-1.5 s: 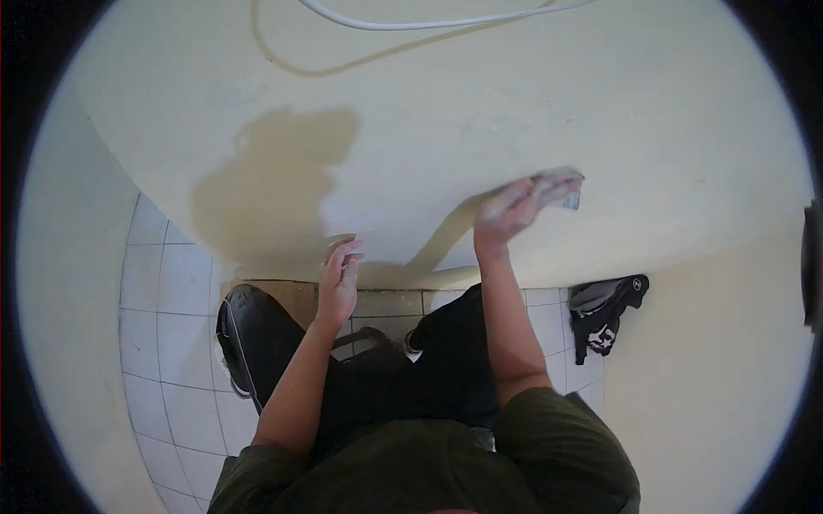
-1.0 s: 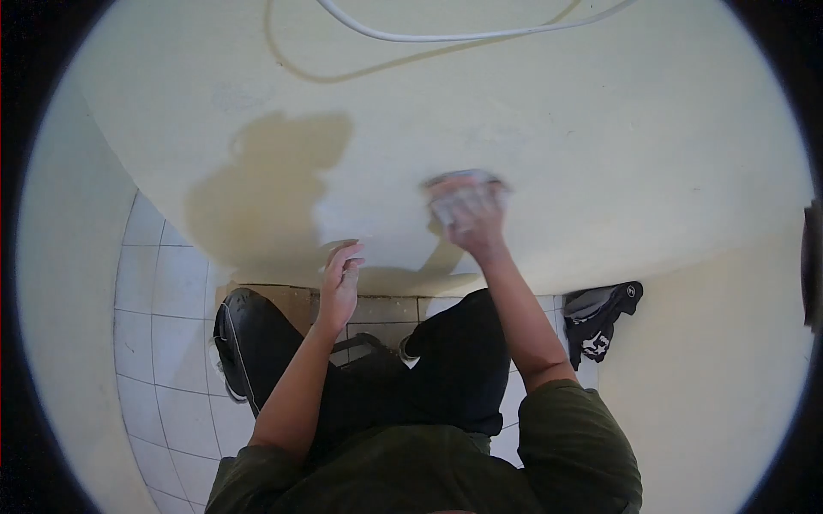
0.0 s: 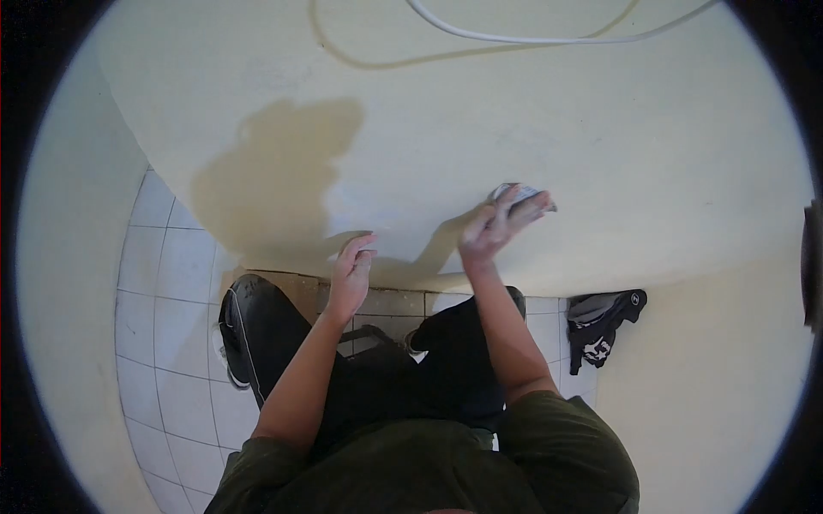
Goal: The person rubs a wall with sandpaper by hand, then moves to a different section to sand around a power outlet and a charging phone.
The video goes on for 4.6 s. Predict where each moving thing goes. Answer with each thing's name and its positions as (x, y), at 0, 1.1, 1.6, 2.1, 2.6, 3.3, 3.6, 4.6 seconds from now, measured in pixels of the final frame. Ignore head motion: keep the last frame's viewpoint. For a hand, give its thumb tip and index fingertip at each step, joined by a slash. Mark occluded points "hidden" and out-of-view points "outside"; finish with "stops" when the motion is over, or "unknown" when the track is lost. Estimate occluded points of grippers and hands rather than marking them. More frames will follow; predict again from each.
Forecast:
sandpaper sheet with blue print: (522, 199) (398, 221) (461, 216) (531, 237) (545, 248) (512, 235) (583, 253) (588, 231)
left hand: (365, 257)/(373, 239) (350, 250)/(351, 243) (357, 259)/(360, 254) (363, 262)/(367, 256) (360, 268)/(364, 259) (403, 275)/(403, 263) (406, 287)/(409, 276) (390, 275)/(399, 264)
right hand: (470, 207)/(477, 184) (404, 236)/(381, 220) (444, 229)/(448, 202) (502, 230)/(528, 224) (533, 245)/(545, 246) (488, 233)/(517, 224) (564, 244)/(576, 247) (567, 224)/(590, 218)

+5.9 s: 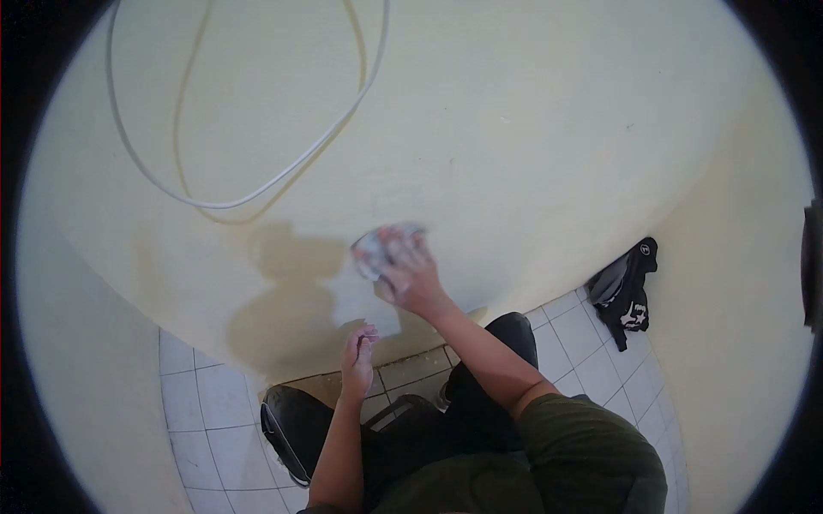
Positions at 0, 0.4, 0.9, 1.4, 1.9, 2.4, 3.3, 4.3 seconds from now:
sandpaper sheet with blue print: (388, 248) (381, 229) (522, 164) (601, 54) outside outside outside outside
left hand: (366, 340)/(369, 329) (373, 345)/(377, 334) (398, 343)/(404, 324) (480, 187)/(499, 145) (628, 42)/(633, 15) (559, 47)/(560, 14) outside outside
right hand: (381, 270)/(368, 240) (390, 254)/(357, 224) (495, 189)/(505, 145) (562, 71)/(588, 29) outside outside unknown

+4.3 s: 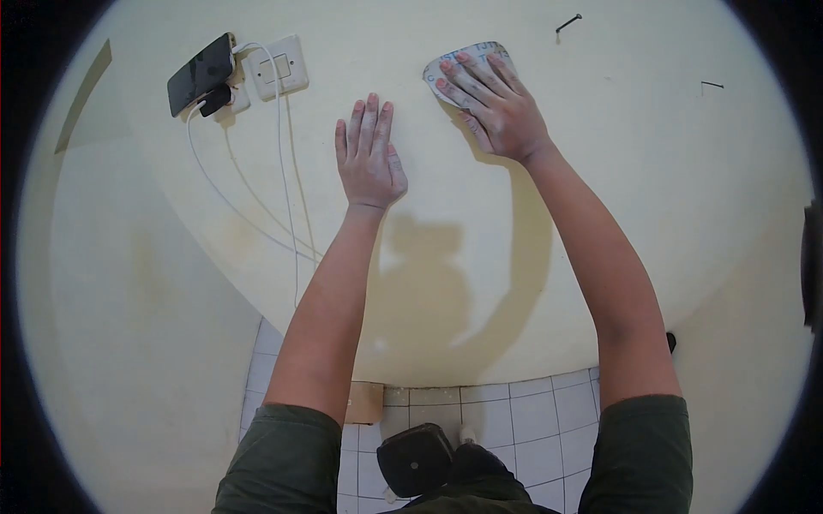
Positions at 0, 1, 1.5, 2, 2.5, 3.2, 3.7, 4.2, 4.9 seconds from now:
sandpaper sheet with blue print: (469, 76) (458, 98) (478, 100) (432, 67) (473, 91) (466, 91) (468, 92) (470, 93) (450, 90)
left hand: (388, 145)/(385, 103) (428, 145)/(424, 98) (487, 145)/(486, 90) (436, 102)/(449, 65) (479, 124)/(496, 88) (469, 124)/(487, 88) (473, 125)/(492, 88) (477, 125)/(491, 88) (461, 131)/(451, 84)
right hand: (461, 109)/(437, 81) (458, 136)/(434, 103) (524, 93)/(530, 67) (541, 58)/(580, 37) (548, 59)/(583, 39) (519, 111)/(543, 73) unknown

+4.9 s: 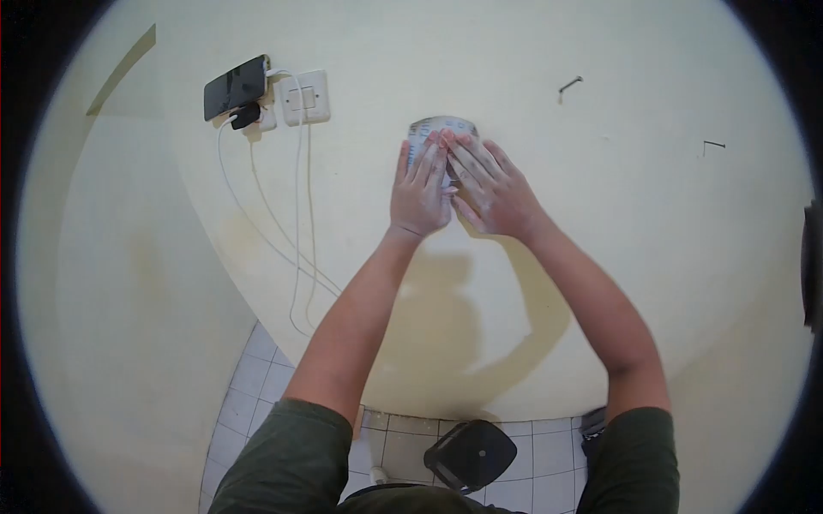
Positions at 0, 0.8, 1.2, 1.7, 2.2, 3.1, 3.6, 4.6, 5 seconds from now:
sandpaper sheet with blue print: (442, 146) (400, 22) (395, 22) (398, 22) (369, 103) (386, 6) (369, 118) (404, 154) (393, 104)
left hand: (451, 184)/(443, 140) (427, 174)/(398, 135) (431, 174)/(418, 132) (412, 182)/(419, 138) (399, 185)/(374, 147) (395, 187)/(366, 150) (398, 188)/(367, 151) (417, 182)/(405, 144) (416, 142)/(410, 103)
right hand: (460, 191)/(450, 147) (419, 44)/(396, 16) (414, 43)/(381, 22) (417, 46)/(387, 23) (391, 122)/(359, 119) (392, 35)/(383, 24) (386, 137)/(356, 131) (496, 113)/(467, 88) (523, 123)/(510, 88)

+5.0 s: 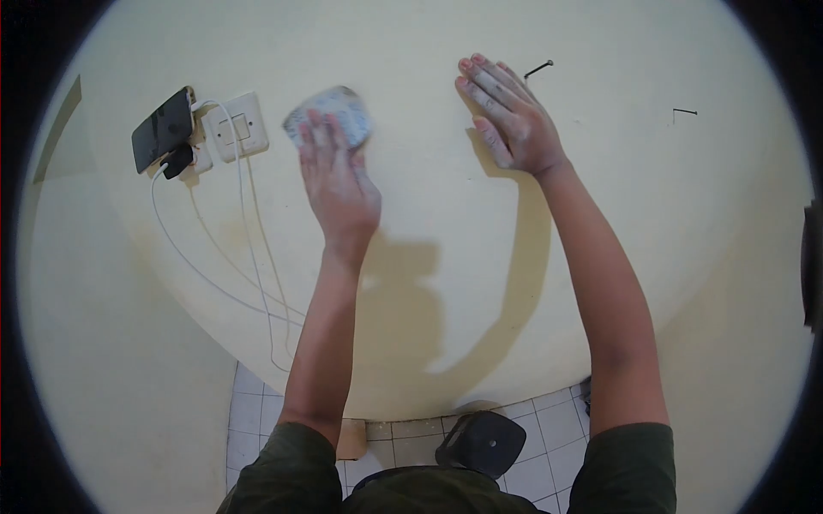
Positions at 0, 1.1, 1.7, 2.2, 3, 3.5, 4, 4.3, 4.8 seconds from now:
sandpaper sheet with blue print: (328, 121) (450, 69) (383, 67) (387, 49) outside (485, 20) outside outside outside
left hand: (362, 159)/(347, 116) (418, 88)/(414, 48) (403, 107)/(393, 62) (385, 84)/(395, 34) (347, 16)/outside (452, 64)/(488, 48) outside outside outside
right hand: (480, 117)/(461, 80) (531, 142)/(550, 98) (525, 135)/(562, 95) (467, 127)/(455, 84) (466, 92)/(481, 43) (475, 93)/(499, 44) (475, 103)/(501, 55) (479, 101)/(506, 53) (482, 100)/(509, 53)

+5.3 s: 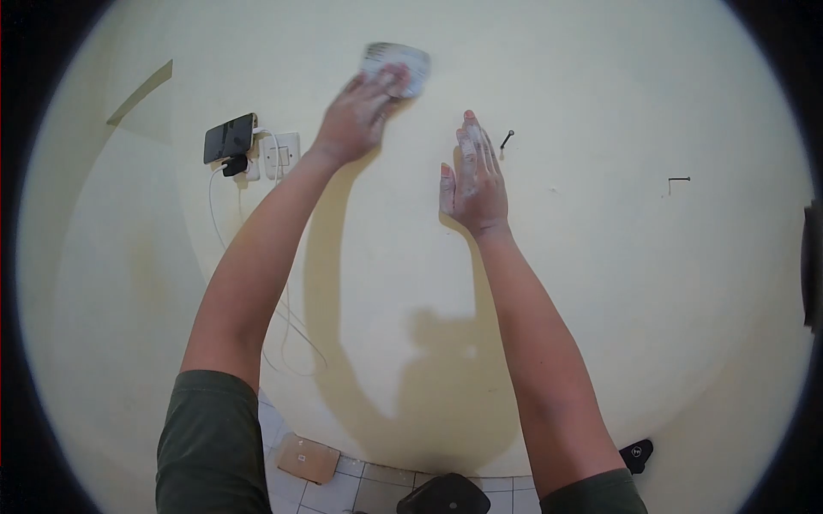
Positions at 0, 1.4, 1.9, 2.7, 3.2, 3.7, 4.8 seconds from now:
sandpaper sheet with blue print: (395, 71) (475, 14) outside (464, 38) (475, 29) (496, 37) outside
left hand: (387, 107)/(400, 75) (463, 42)/(488, 28) outside (447, 71)/(468, 54) (386, 109)/(400, 69) (368, 124)/(385, 84) (342, 131)/(332, 91)
right hand: (447, 165)/(460, 126) (500, 48)/(513, 11) (500, 48)/(513, 13) (477, 73)/(460, 44) (495, 63)/(490, 35) (502, 69)/(489, 36) outside

